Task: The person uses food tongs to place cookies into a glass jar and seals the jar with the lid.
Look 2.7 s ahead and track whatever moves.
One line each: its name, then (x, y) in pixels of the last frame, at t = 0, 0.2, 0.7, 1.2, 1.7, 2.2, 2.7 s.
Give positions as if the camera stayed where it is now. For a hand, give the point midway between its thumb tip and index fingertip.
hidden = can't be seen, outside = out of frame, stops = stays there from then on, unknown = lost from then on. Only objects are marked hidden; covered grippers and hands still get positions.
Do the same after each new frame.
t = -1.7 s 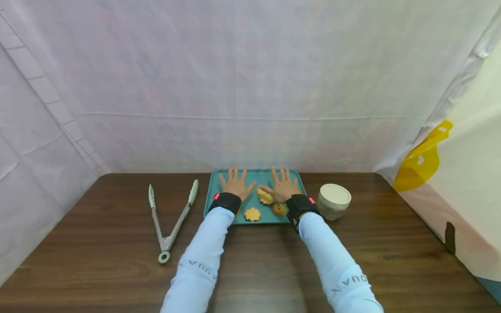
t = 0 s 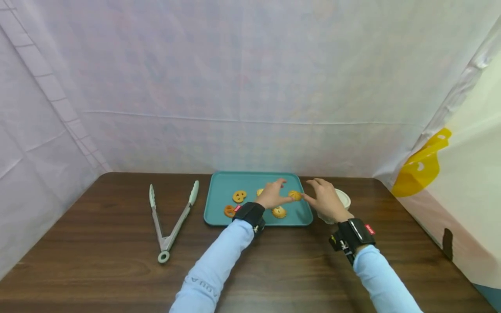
round white jar lid: (339, 197) (339, 197) (339, 197) (339, 197) (334, 200) (333, 200) (326, 199)
left hand: (288, 189) (294, 193) (309, 198) (320, 201) (322, 205) (319, 205) (317, 205)
right hand: (302, 188) (309, 190) (322, 193) (333, 197) (331, 201) (329, 201) (322, 201)

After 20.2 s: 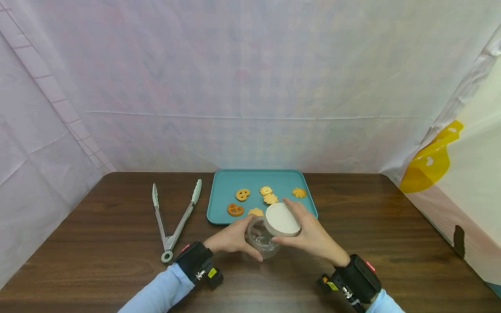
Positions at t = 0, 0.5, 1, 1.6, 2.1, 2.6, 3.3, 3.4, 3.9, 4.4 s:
round white jar lid: (283, 220) (312, 235) (318, 246) stops
left hand: (263, 237) (263, 238) (263, 238) (263, 238) (263, 238) (261, 239) (252, 235) (242, 226) (181, 199) (178, 210)
right hand: (277, 217) (303, 232) (310, 243) (309, 243) (285, 230) (264, 234) stops

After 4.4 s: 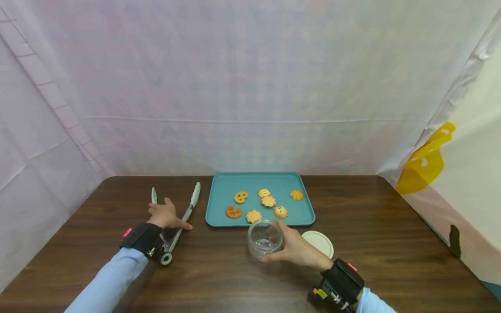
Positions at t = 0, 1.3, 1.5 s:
metal tongs with mint tips: (170, 227) (187, 194) (190, 198)
left hand: (176, 212) (187, 190) (192, 194)

